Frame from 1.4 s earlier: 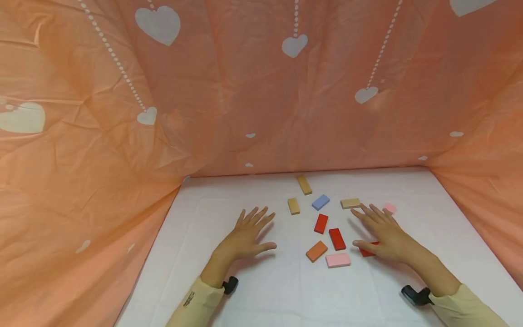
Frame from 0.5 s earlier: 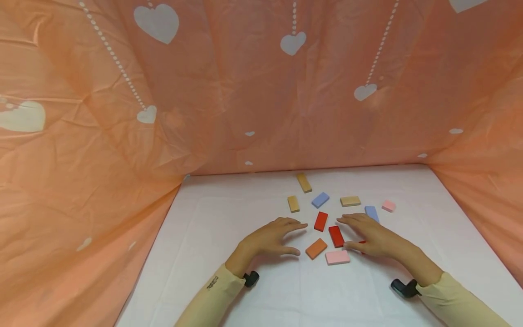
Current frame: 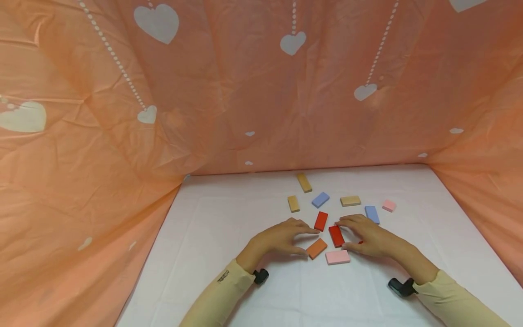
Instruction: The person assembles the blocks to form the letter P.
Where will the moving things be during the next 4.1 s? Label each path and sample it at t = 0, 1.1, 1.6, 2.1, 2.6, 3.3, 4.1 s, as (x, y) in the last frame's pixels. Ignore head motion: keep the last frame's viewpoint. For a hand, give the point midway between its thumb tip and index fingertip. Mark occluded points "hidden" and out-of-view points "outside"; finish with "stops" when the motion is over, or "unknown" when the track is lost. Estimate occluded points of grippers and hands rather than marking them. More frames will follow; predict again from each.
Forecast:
orange block: (316, 249) (315, 248) (309, 248) (299, 244) stops
red block: (336, 236) (336, 236) (333, 236) (323, 242) (314, 253) (300, 271) (299, 271)
left hand: (311, 246) (310, 249) (303, 249) (293, 244) (290, 240) stops
right hand: (336, 237) (336, 238) (333, 237) (323, 244) (314, 255) (301, 272) (301, 275)

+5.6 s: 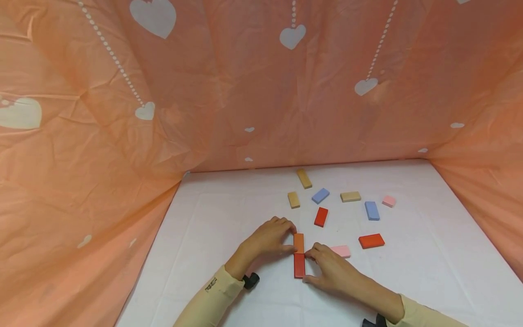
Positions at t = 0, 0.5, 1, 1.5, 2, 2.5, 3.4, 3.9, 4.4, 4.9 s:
red block: (321, 216) (321, 216) (321, 216) (321, 217) (321, 216) (318, 217) (301, 222) stops
left hand: (292, 242) (293, 240) (291, 248) (296, 251) (296, 251) (294, 254) (294, 253) (294, 253) (295, 253) (295, 248)
right hand: (301, 270) (305, 258) (315, 231) (320, 217) (320, 218) (318, 219) (301, 223) (298, 226) (297, 225) (298, 221)

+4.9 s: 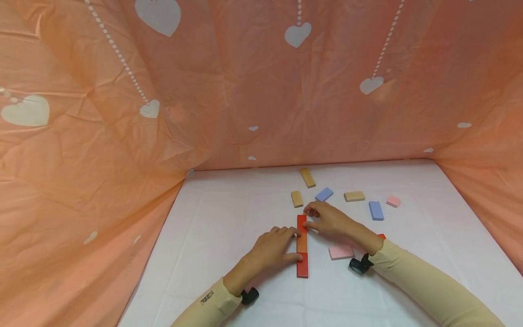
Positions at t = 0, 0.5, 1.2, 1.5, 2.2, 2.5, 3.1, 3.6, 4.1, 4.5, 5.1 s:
right hand: (301, 221) (302, 206) (297, 199) (296, 199) (298, 202) (301, 205) (302, 209) (301, 209) (301, 208) (301, 203) (305, 183)

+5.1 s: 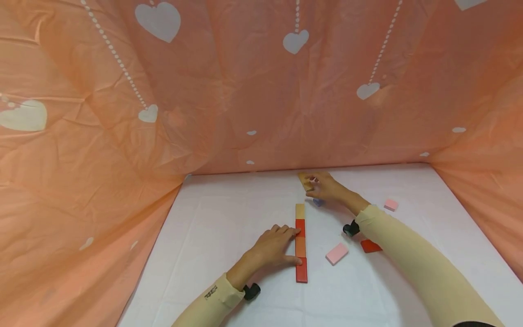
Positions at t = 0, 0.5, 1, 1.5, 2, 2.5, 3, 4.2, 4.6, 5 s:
long tan wooden block: (305, 182) (306, 182) (304, 180) (304, 180) (305, 184) (304, 188) (301, 191) stops

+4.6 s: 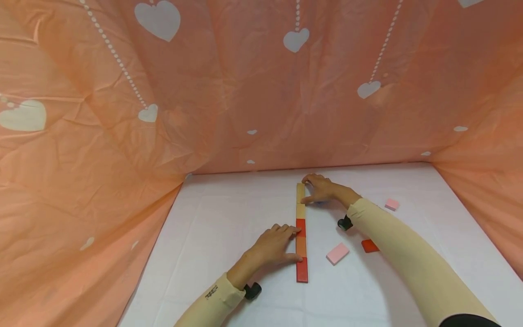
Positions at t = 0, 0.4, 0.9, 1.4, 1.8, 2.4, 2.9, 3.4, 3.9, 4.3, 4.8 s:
light blue block: (319, 203) (319, 203) (319, 203) (323, 198) (322, 197) (318, 187) (315, 186) stops
left hand: (298, 246) (296, 239) (298, 235) stops
right hand: (299, 192) (302, 188) (314, 193) (322, 197) (322, 196) (318, 187) (316, 186) (314, 185) (314, 185) (314, 185) (320, 182)

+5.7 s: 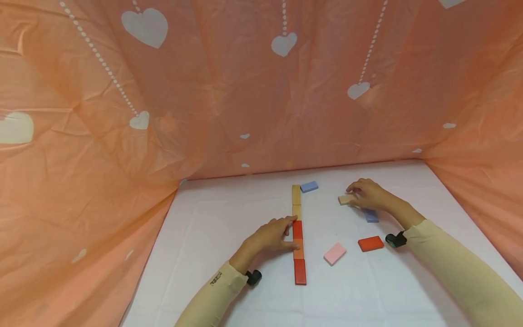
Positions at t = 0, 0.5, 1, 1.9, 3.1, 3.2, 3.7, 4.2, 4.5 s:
pale wooden block: (347, 199) (348, 198) (339, 193) (330, 186) stops
right hand: (345, 199) (348, 201) (340, 195) (331, 189) (327, 189) (327, 189) (327, 189) (328, 186) (337, 186)

